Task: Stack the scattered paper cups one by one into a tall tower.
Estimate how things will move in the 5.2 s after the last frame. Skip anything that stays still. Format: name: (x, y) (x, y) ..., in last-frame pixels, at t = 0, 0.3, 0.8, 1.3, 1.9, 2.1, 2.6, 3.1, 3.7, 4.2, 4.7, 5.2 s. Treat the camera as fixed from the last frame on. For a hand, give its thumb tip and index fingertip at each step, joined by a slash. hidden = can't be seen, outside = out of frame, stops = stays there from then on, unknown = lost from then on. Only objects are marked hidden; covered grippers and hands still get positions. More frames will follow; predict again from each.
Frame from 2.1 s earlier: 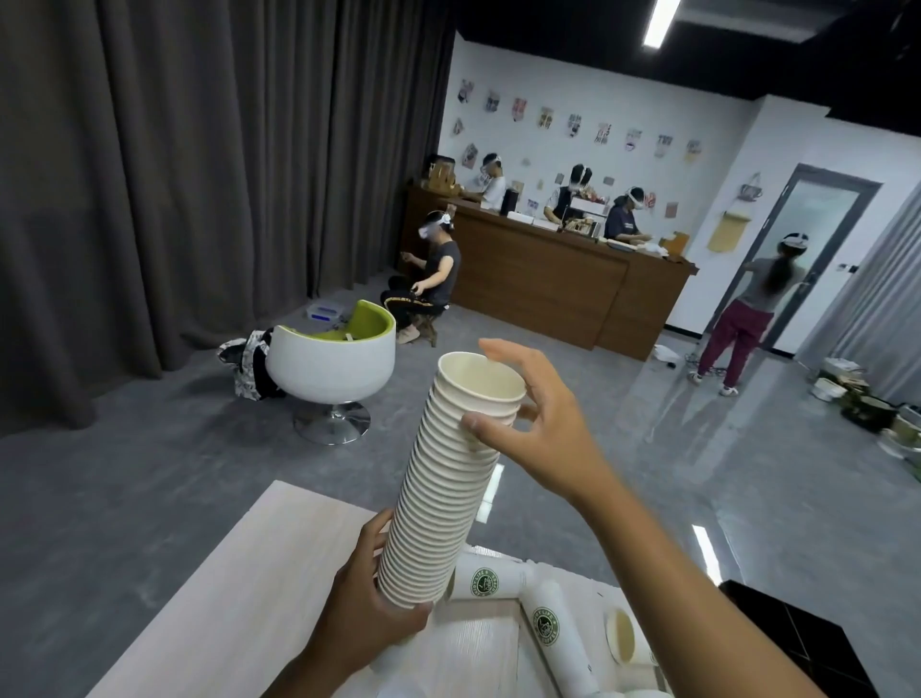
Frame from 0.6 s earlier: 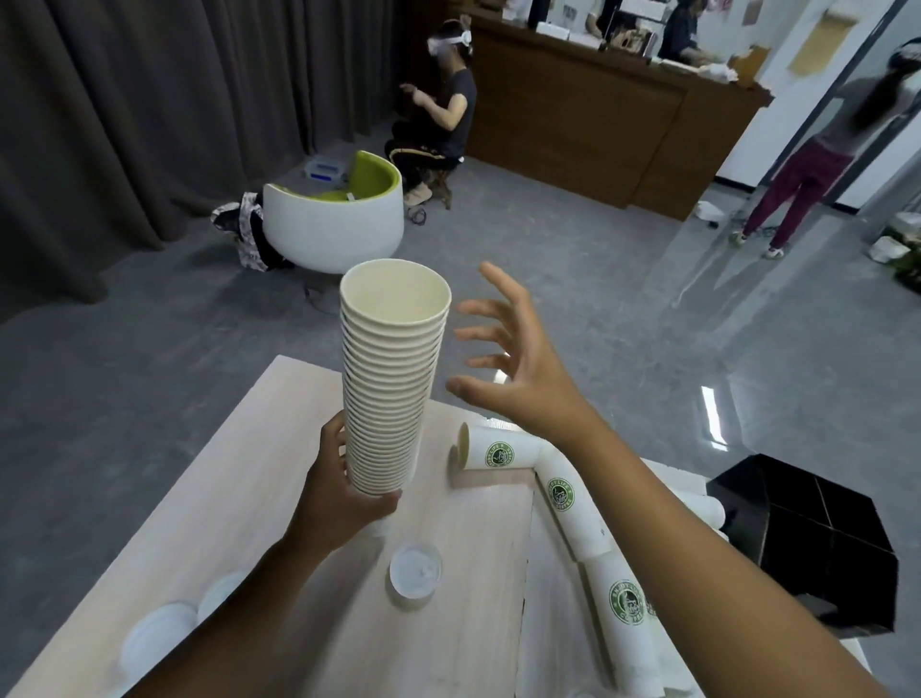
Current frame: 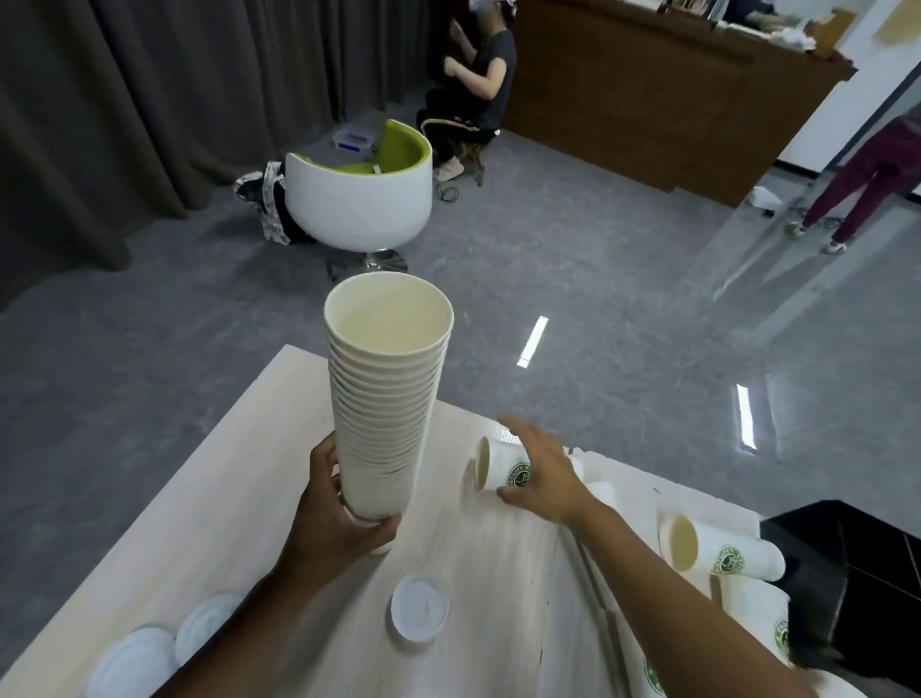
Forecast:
tall stack of paper cups: (384, 403) (375, 425) (380, 422) (370, 451) stops
paper cup with green logo: (512, 465) (510, 462) (492, 464) (484, 504) outside outside outside outside (563, 671) outside outside (614, 668)
paper cup with green logo: (643, 666) (643, 666) (643, 666) (643, 666) (643, 666) (643, 666) (643, 666) (627, 659) (736, 572) (657, 485) (611, 536) (603, 520)
left hand: (403, 529)/(357, 442) (398, 534)/(362, 458) (395, 538)/(347, 461) (386, 563)/(306, 460) outside/(469, 678) outside outside/(577, 660) outside/(569, 660) outside/(543, 574) outside/(573, 556) outside/(584, 550) (623, 678)/(597, 519)
right hand: (496, 493)/(500, 418) (502, 496)/(496, 427) (490, 496)/(484, 428) (465, 527)/(504, 443) outside outside outside outside/(680, 655) (734, 686)/outside (630, 638)/(903, 506) (621, 650)/(776, 517) (646, 649)/(721, 526)

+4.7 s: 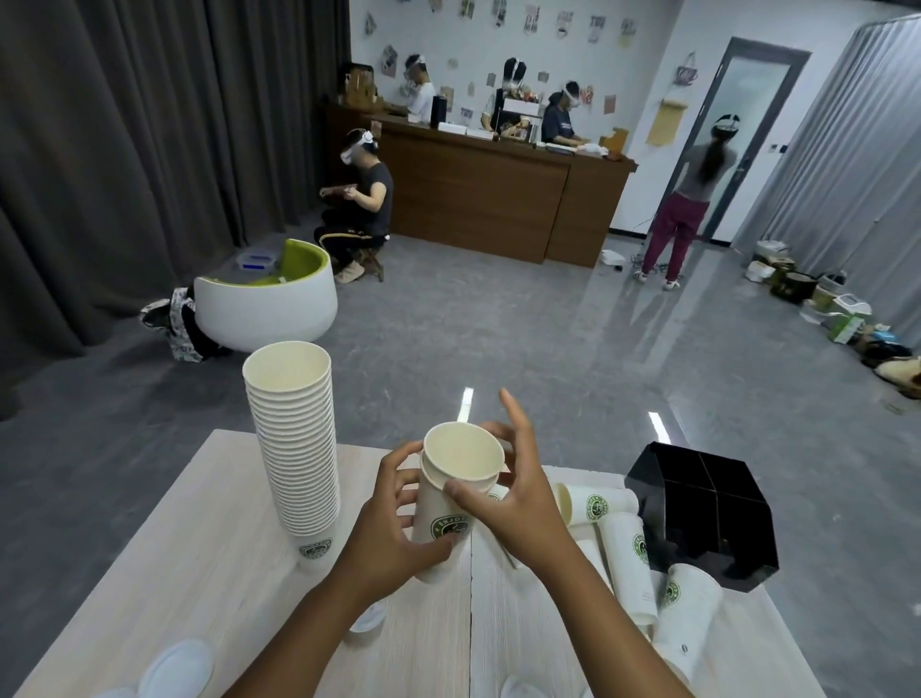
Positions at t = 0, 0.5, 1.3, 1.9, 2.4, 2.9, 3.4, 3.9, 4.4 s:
paper cup with green logo: (448, 527) (458, 516) (441, 502) (426, 514) (427, 503) (444, 514) (460, 531) (509, 550) (535, 554)
paper cup with green logo: (462, 461) (469, 458) (441, 457) (427, 463) (437, 440) (456, 460) (475, 484) (515, 504) (532, 520)
paper cup with green logo: hidden hidden (500, 499) (493, 455) (491, 372) (474, 366) (482, 451) (519, 475) (536, 491)
paper cup with green logo: (590, 558) (590, 558) (590, 558) (590, 558) (590, 558) (590, 558) (590, 558) (590, 558) (585, 589)
left hand: (464, 541)/(425, 447) (475, 533)/(437, 437) (450, 521)/(416, 447) (438, 531)/(402, 452) (446, 521)/(409, 423) (453, 543)/(430, 420) (476, 573)/(451, 436) (517, 567)/(486, 463) (540, 573)/(509, 483)
right hand: (448, 486)/(502, 394) (471, 495)/(506, 425) (496, 534)/(517, 487) (490, 490)/(523, 434) (488, 420)/(563, 336) (456, 436)/(557, 334) (470, 494)/(578, 388) (600, 580)/(659, 509) (581, 604)/(609, 542)

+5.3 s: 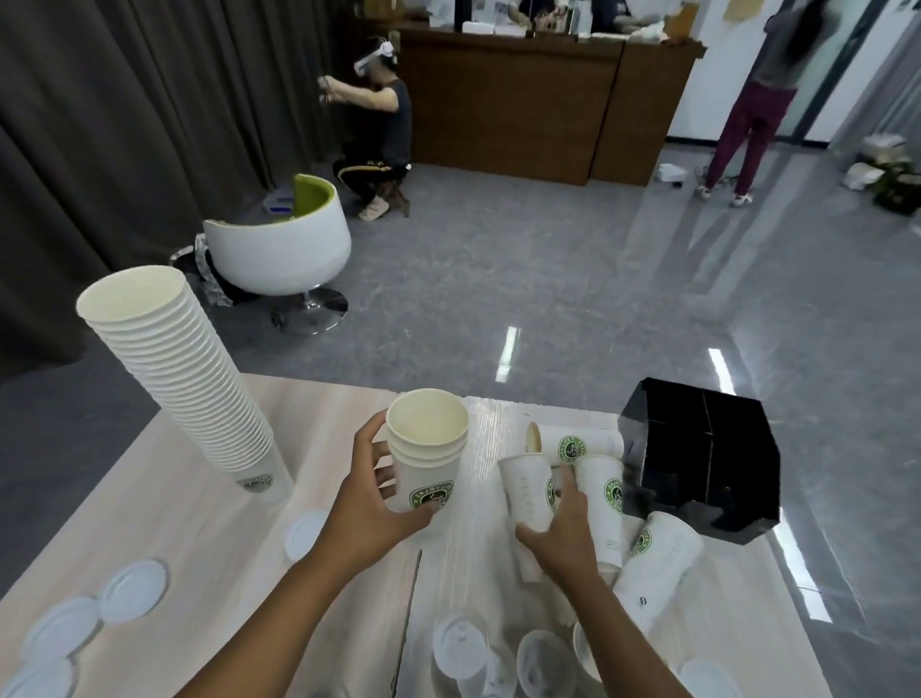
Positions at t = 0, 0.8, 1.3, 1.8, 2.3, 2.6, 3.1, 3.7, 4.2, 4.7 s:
paper cup with green logo: (426, 492) (367, 389) (326, 397) (312, 405) (357, 438) (434, 460) (513, 465) (512, 454) (506, 465) (404, 479)
paper cup with green logo: (427, 452) (377, 323) (343, 340) (321, 344) (375, 381) (450, 409) (521, 429) (516, 421) (514, 427) (419, 435)
paper cup with green logo: (427, 420) (382, 290) (343, 306) (322, 326) (379, 366) (454, 397) (524, 418) (518, 413) (516, 418) (422, 423)
paper cup with green logo: (530, 511) (543, 218) (483, 210) (422, 253) (453, 330) (497, 359) (523, 390) (509, 392) (513, 395) (462, 383)
paper cup with green logo: (603, 504) (603, 504) (603, 504) (603, 504) (603, 504) (603, 504) (596, 494) (593, 493) (605, 447) (542, 304)
left hand: (441, 508)/(394, 416) (395, 406)/(338, 285) (352, 420)/(320, 282) (347, 417)/(287, 279) (385, 456)/(334, 327) (455, 476)/(416, 361) (524, 481)/(492, 384) (522, 469)/(487, 384) (518, 480)/(483, 390) (429, 496)/(385, 386)
right hand: (516, 530)/(563, 463) (451, 243)/(613, 61) (342, 238)/(471, 46) (282, 302)/(404, 137) (472, 381)/(541, 315) (596, 483)/(649, 441) (569, 512)/(616, 465) (572, 523)/(620, 475) (580, 471)/(650, 426) (498, 369)/(614, 269)

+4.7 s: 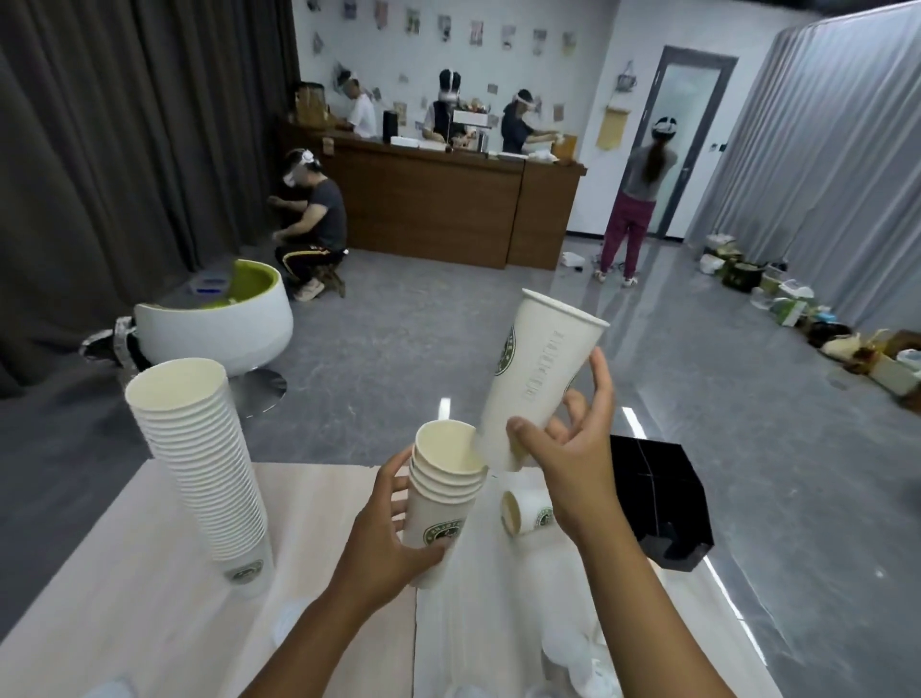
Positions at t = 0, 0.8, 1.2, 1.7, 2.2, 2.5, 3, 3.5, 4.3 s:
paper cup with green logo: (436, 531) (343, 558) (355, 558) (426, 521) (456, 483) (465, 486) (454, 477) (423, 498) (325, 587)
paper cup with green logo: (450, 449) (369, 491) (379, 484) (437, 469) (462, 445) (468, 450) (454, 441) (428, 459) hidden
paper cup with green logo: (537, 377) (373, 449) (385, 453) (442, 444) (463, 424) (467, 431) (452, 423) (428, 437) (347, 516)
paper cup with green logo: (530, 511) (530, 511) (530, 511) (530, 511) (530, 511) (542, 494) (538, 506) (514, 389) (342, 483)
left hand: (455, 546)/(416, 451) (373, 576)/(327, 449) (381, 575)/(340, 449) (454, 528)/(407, 435) (471, 487)/(436, 415) (479, 492)/(443, 424) (469, 482)/(427, 419) (445, 501)/(400, 433) (363, 580)/(299, 486)
right hand: (515, 428)/(590, 352) (348, 489)/(448, 375) (374, 490)/(459, 397) (477, 473)/(524, 421) (508, 505)/(524, 448) (520, 528)/(516, 461) (525, 527)/(509, 470) (504, 408)/(541, 359) (422, 539)/(451, 484)

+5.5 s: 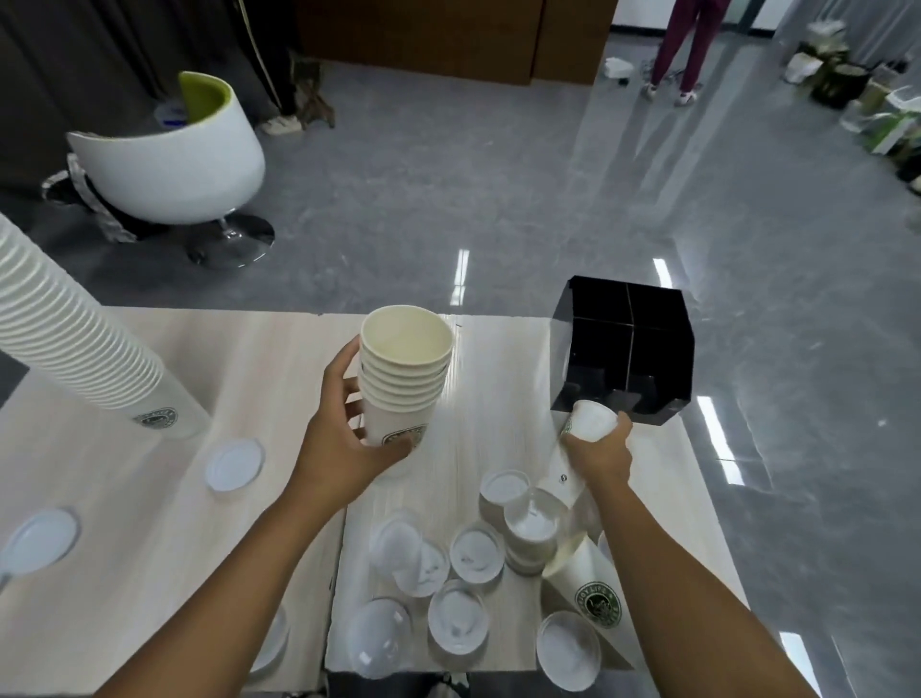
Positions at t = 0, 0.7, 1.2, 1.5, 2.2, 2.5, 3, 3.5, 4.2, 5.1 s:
paper cup with green logo: (399, 433) (421, 427) (402, 436) (407, 433) (481, 456) (516, 483) (510, 489) (513, 487) (425, 450) (76, 453)
paper cup with green logo: (404, 371) (439, 371) (418, 377) (422, 366) hidden hidden hidden hidden hidden hidden
paper cup with green logo: (407, 338) (444, 345) (396, 363) (392, 355) (522, 403) (578, 429) (571, 425) (576, 429) (439, 381) outside
paper cup with green logo: (578, 449) (575, 328) (484, 252) (461, 254) (510, 348) (543, 372) (531, 374) (532, 370) (450, 318) (263, 296)
paper cup with green logo: (593, 593) (593, 593) (593, 593) (593, 593) (593, 593) (593, 593) (590, 593) (599, 568) (604, 358) outside
left hand: (423, 437)/(363, 343) (450, 438)/(398, 340) (430, 442)/(370, 338) (433, 437)/(371, 328) (510, 462)/(467, 356) (539, 493)/(512, 388) (531, 495)/(503, 394) (533, 498)/(505, 394) (448, 456)/(394, 351) (138, 449)/outside
right hand: (567, 435)/(622, 415) (570, 337)/(657, 274) (452, 288)/(554, 164) (420, 301)/(510, 171) (554, 476)/(582, 395) (593, 579)/(613, 490) (568, 613)/(576, 529) (581, 595)/(595, 515) (585, 363)/(659, 275) outside

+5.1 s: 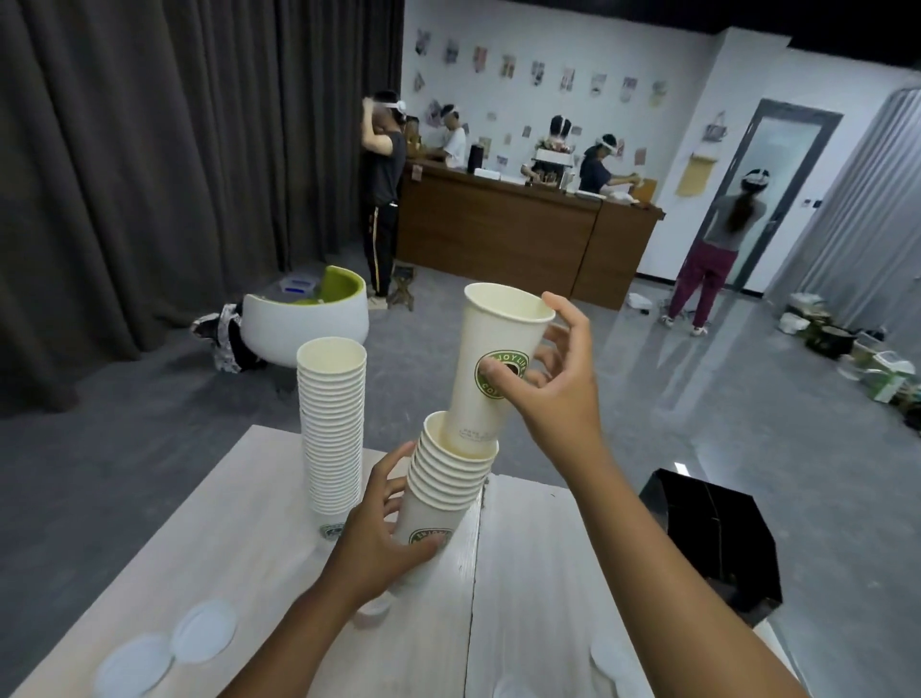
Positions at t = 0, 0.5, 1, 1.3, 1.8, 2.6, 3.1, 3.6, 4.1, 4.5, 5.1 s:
tall stack of paper cups: (332, 436) (332, 436) (332, 436) (332, 436) (332, 436) (332, 436) (332, 436) (340, 414) (346, 412) (414, 351) (748, 351)
paper cup with green logo: (426, 533) (352, 490) (333, 402) (349, 318) (315, 249) (325, 337) hidden hidden hidden hidden hidden
paper cup with green logo: (452, 445) (369, 390) (358, 295) (386, 199) (328, 114) (335, 246) hidden hidden hidden hidden hidden
paper cup with green logo: (494, 367) (370, 361) (355, 262) (386, 158) (324, 82) (336, 228) (330, 299) (347, 306) (353, 305) (428, 235) (846, 202)
left hand: (449, 539)/(409, 444) (371, 495)/(331, 399) (354, 389)/(315, 294) (367, 299)/(338, 200) (318, 210)/(286, 133) (325, 312)/(299, 251) (314, 365)/(287, 300) (318, 446)/(299, 378) (323, 445)/(307, 395) (385, 409)/(367, 342) (734, 405)/(716, 324)
right hand: (484, 365)/(542, 300) (365, 400)/(391, 337) (347, 338)/(395, 244) (369, 241)/(431, 142) (319, 161)/(370, 75) (328, 277)/(368, 224) (326, 354)/(365, 288) (319, 451)/(360, 380) (327, 449)/(357, 400) (388, 413)/(420, 363) (727, 410)/(766, 359)

